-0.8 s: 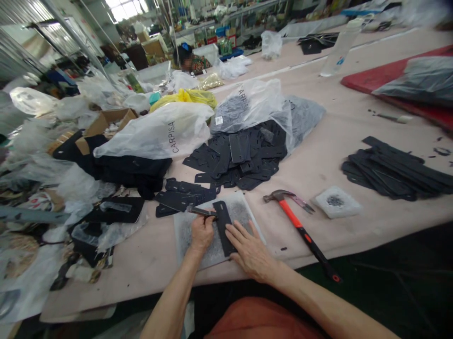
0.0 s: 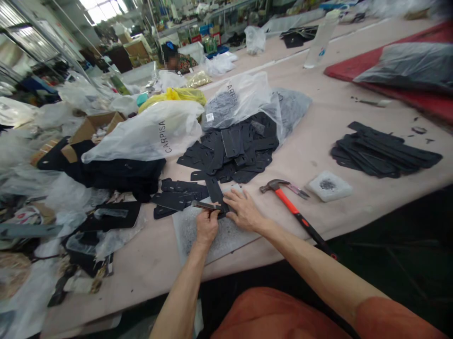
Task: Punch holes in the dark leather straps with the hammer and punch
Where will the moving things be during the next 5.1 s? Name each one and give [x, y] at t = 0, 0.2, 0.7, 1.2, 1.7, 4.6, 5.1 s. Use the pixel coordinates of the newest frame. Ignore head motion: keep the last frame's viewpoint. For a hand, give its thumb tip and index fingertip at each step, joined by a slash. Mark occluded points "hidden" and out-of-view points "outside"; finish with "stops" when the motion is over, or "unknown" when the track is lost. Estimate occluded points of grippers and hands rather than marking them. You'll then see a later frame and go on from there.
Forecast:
metal hole punch: [205, 205] [206, 206] [207, 206] [215, 206] [219, 203] hidden hidden
claw hammer with orange and black handle: [298, 216] [298, 216] [298, 216] [298, 216] [295, 222] [271, 186] [271, 186]
right hand: [229, 214]/[222, 201] [229, 214]/[222, 200] [230, 212]/[223, 200] [239, 208]/[233, 195] [288, 218]/[291, 221] unknown

